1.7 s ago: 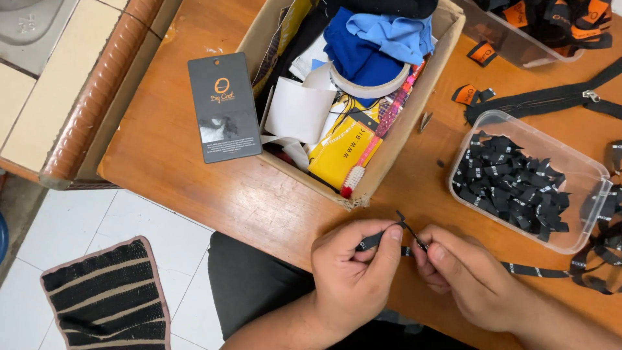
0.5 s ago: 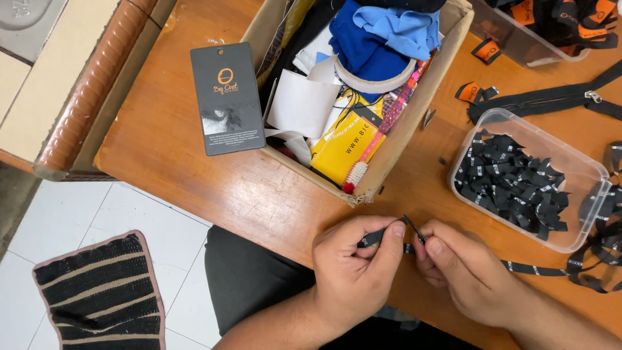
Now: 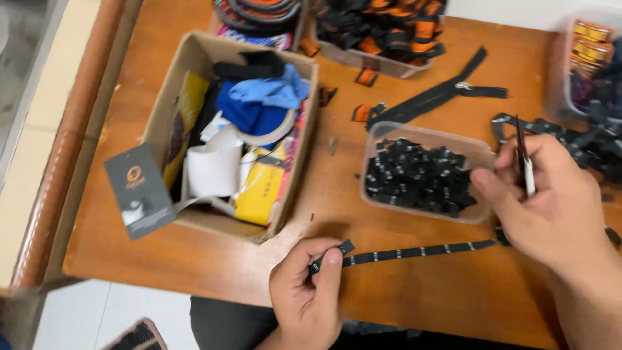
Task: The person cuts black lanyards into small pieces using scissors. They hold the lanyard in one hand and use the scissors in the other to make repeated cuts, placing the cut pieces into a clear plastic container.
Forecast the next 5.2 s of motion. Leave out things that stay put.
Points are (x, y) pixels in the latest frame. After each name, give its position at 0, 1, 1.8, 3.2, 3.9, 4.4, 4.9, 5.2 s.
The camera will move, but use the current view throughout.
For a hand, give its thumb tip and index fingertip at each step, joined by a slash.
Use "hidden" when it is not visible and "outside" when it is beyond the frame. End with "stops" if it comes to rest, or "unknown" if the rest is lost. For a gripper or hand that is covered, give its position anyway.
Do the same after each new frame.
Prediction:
small thread snip scissors: (524, 160) (553, 177) (558, 205) (487, 226) (483, 224) (482, 221) (495, 214) (548, 201)
black lanyard strip with white print: (352, 259) (447, 207) (485, 210) (464, 199) (457, 202) (453, 201) (455, 194) (472, 195)
clear plastic container of cut black pieces: (430, 174) (459, 185) (450, 179) stops
left hand: (334, 250)/(342, 249) (459, 174)/(457, 188) (481, 207)/(487, 214) (486, 195)/(487, 201) (481, 196)/(481, 202) (479, 195)/(480, 202) (471, 187)/(479, 192) (470, 193)/(483, 183)
right hand: (481, 172)/(501, 168) (530, 175)/(524, 160) (509, 207)/(506, 205) (505, 229)/(478, 253) (500, 227)/(480, 255) (497, 225)/(481, 255) (512, 217)/(476, 233) (557, 216)/(527, 200)

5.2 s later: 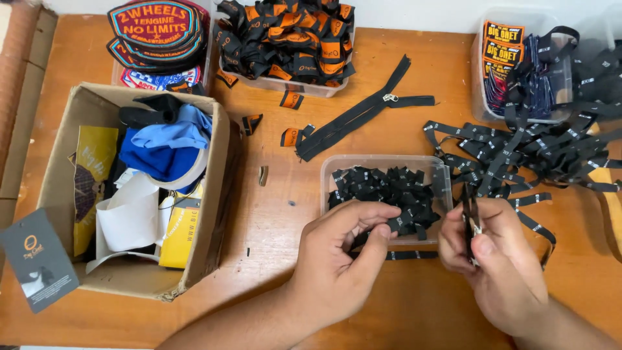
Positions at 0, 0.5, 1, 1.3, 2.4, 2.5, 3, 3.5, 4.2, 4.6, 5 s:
small thread snip scissors: (472, 222) (442, 221) (435, 232) (434, 232) (429, 234) (428, 234) (428, 234) (427, 233) (433, 227) stops
black lanyard strip with white print: (387, 227) (390, 228) (385, 214) (390, 220) (392, 227) (391, 227) (391, 227) (390, 227) (385, 214) (377, 218) (378, 222)
left hand: (384, 226)/(396, 214) (384, 223)/(402, 217) (388, 222)/(396, 196) (389, 226)/(407, 208) (393, 236)/(407, 208) (393, 237)/(406, 208) (393, 236)/(406, 208) (391, 236)/(406, 207) (386, 222)/(387, 201) (381, 217)/(388, 210) (376, 213)/(389, 207)
right hand: (479, 240)/(455, 220) (455, 236)/(437, 209) (447, 242)/(425, 228) (451, 237)/(425, 233) (441, 239)/(428, 253) (441, 240)/(427, 253) (441, 239)/(425, 252) (439, 238)/(427, 253) (447, 231)/(429, 241) (447, 231)/(429, 239) (450, 228)/(430, 236)

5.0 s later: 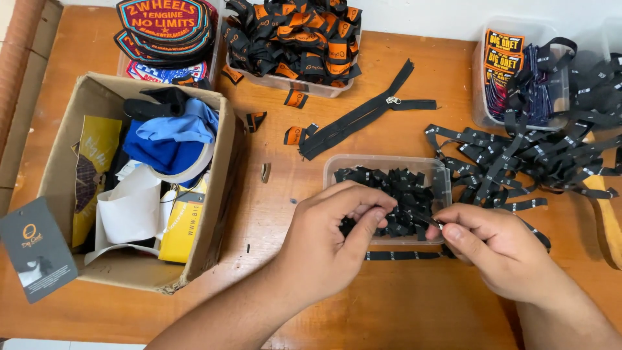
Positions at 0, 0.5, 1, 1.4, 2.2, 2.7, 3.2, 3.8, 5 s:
small thread snip scissors: (434, 224) (432, 228) (427, 234) (427, 238) (425, 239) (425, 239) (427, 233) (431, 227) (435, 226)
black lanyard strip with white print: (382, 219) (388, 220) (391, 228) (391, 231) (391, 233) (391, 233) (390, 231) (386, 223) (381, 216)
left hand: (380, 211)/(393, 204) (383, 218)/(399, 216) (388, 234)/(409, 217) (380, 238)/(409, 218) (379, 240)/(410, 219) (377, 241)/(410, 220) (385, 237)/(410, 196) (384, 226)/(393, 220) (380, 226)/(403, 199)
right hand: (449, 228)/(429, 236) (445, 233)/(427, 239) (440, 239)/(422, 243) (439, 242)/(420, 250) (436, 243)/(421, 251) (437, 243)/(421, 252) (442, 238)/(425, 248) (446, 231)/(422, 236) (447, 230)/(425, 234)

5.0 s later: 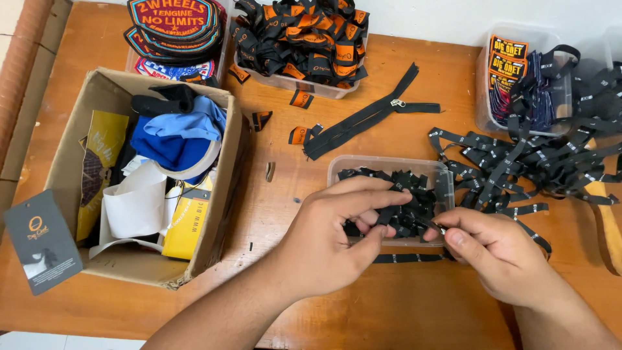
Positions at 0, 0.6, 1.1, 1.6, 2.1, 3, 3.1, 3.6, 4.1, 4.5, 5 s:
small thread snip scissors: (437, 228) (425, 243) (423, 244) (423, 243) (427, 234) (438, 229) (440, 229) (439, 230) (433, 239) stops
black lanyard strip with white print: (386, 217) (393, 232) (394, 232) (394, 232) (392, 231) (385, 221) (390, 220) (391, 224) (398, 231) stops
left hand: (385, 227)/(409, 200) (389, 243)/(417, 213) (390, 244)/(416, 212) (391, 243)/(416, 213) (395, 238)/(416, 192) (392, 221)/(401, 215) (392, 229)/(406, 203) (383, 230)/(410, 212) (394, 238)/(414, 219) stops
right hand: (450, 232)/(428, 236) (437, 246)/(416, 252) (437, 248)/(414, 253) (435, 248)/(415, 252) (441, 240)/(424, 247) (453, 233)/(428, 236) (455, 233)/(429, 236) (452, 235)/(433, 235) (446, 240)/(424, 249) (443, 242)/(423, 248) (439, 242)/(422, 250)

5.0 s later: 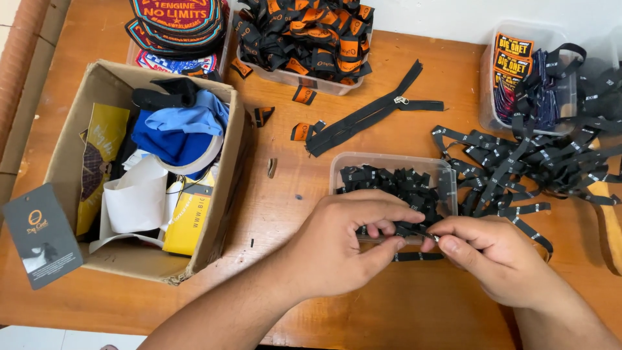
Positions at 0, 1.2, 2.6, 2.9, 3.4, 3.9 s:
small thread snip scissors: (431, 236) (434, 236) (443, 230) stops
black lanyard strip with white print: (402, 230) (401, 232) (401, 229) (391, 222) stops
left hand: (401, 239)/(421, 219) (397, 240)/(424, 214) (401, 235)/(413, 192) (391, 222)/(395, 218) (390, 215)/(391, 210) (393, 209)/(392, 210)
right hand: (443, 240)/(425, 248) (449, 239)/(428, 253) (459, 233)/(436, 244) (460, 234)/(435, 241) (458, 234)/(433, 240) (458, 232)/(435, 233)

